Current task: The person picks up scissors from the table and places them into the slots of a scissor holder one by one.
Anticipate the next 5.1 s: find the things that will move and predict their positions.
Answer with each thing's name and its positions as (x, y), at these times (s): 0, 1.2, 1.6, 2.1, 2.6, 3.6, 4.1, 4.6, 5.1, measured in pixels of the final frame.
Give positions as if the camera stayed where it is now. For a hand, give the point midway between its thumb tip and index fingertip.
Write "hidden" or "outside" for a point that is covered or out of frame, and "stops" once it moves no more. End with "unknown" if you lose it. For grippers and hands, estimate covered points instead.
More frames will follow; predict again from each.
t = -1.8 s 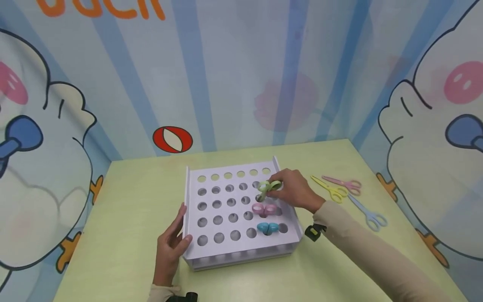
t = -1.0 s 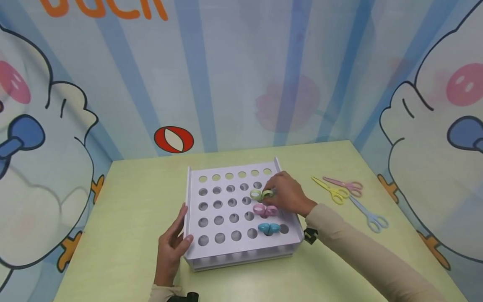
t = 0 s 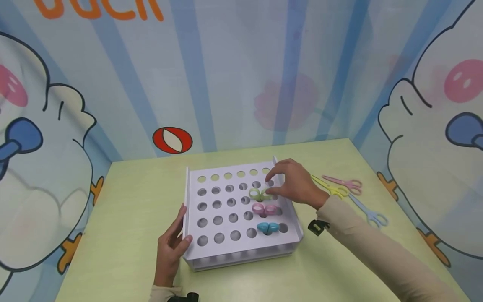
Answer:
right hand: (265, 184) (302, 160) (318, 161) (332, 169) (345, 174) (361, 195) (364, 205) (361, 208) (362, 209)

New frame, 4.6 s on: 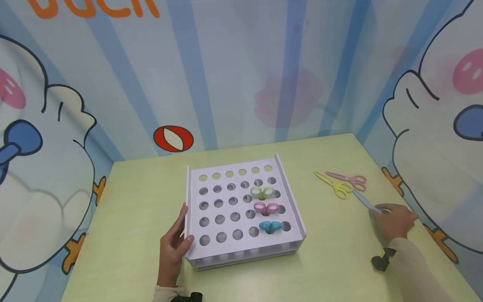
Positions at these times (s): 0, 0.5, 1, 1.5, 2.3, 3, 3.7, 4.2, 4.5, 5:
light blue scissors: (372, 208) (372, 207) (373, 208) (372, 205) (362, 195) (358, 178) (345, 166) (324, 168) (302, 176) (257, 202)
right hand: (365, 204) (367, 206) (363, 207) (361, 203) (353, 192) (351, 175) (339, 166) (320, 169) (300, 176) (257, 202)

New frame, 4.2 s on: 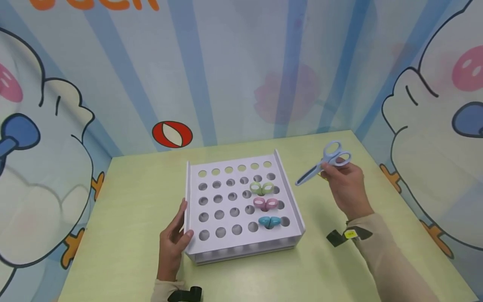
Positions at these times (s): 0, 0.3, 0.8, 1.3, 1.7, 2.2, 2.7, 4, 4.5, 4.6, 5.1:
light blue scissors: (324, 164) (301, 172) (257, 198) (239, 216) (238, 222) (237, 226) stops
right hand: (319, 166) (300, 173) (256, 198) (237, 214) (236, 219) (238, 220) (237, 220) (275, 174) (297, 171) (303, 171) (316, 170)

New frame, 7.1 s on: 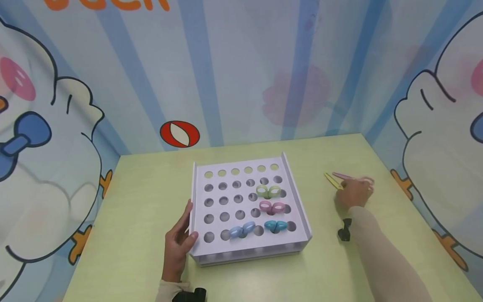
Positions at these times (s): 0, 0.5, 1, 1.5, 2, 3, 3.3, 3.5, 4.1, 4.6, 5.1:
yellow scissors: (338, 186) (339, 187) (338, 187) (339, 181) (338, 178) (339, 159) (336, 151) (326, 151) (279, 172) (251, 194) (242, 206)
right hand: (334, 184) (333, 185) (333, 183) (332, 178) (331, 174) (335, 160) (331, 154) (323, 154) (277, 170) (249, 193) (240, 203)

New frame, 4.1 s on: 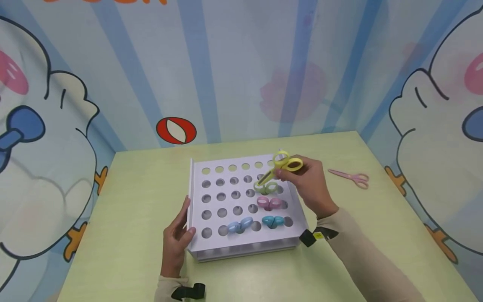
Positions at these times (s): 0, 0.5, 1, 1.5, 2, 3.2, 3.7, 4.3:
yellow scissors: (277, 169) (249, 190) (240, 202) (237, 206) stops
right hand: (275, 167) (247, 189) (238, 199) (235, 203) (237, 205) (246, 178) (278, 157) (309, 147)

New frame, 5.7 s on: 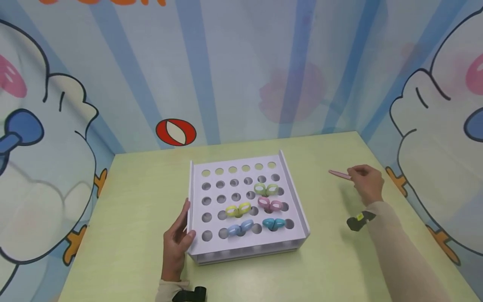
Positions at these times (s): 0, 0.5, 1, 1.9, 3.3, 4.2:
pink scissors: (346, 176) (346, 176) (349, 175) (347, 177) (337, 176) (326, 169)
right hand: (341, 167) (343, 173) (344, 172) (344, 178) (331, 176) (322, 169)

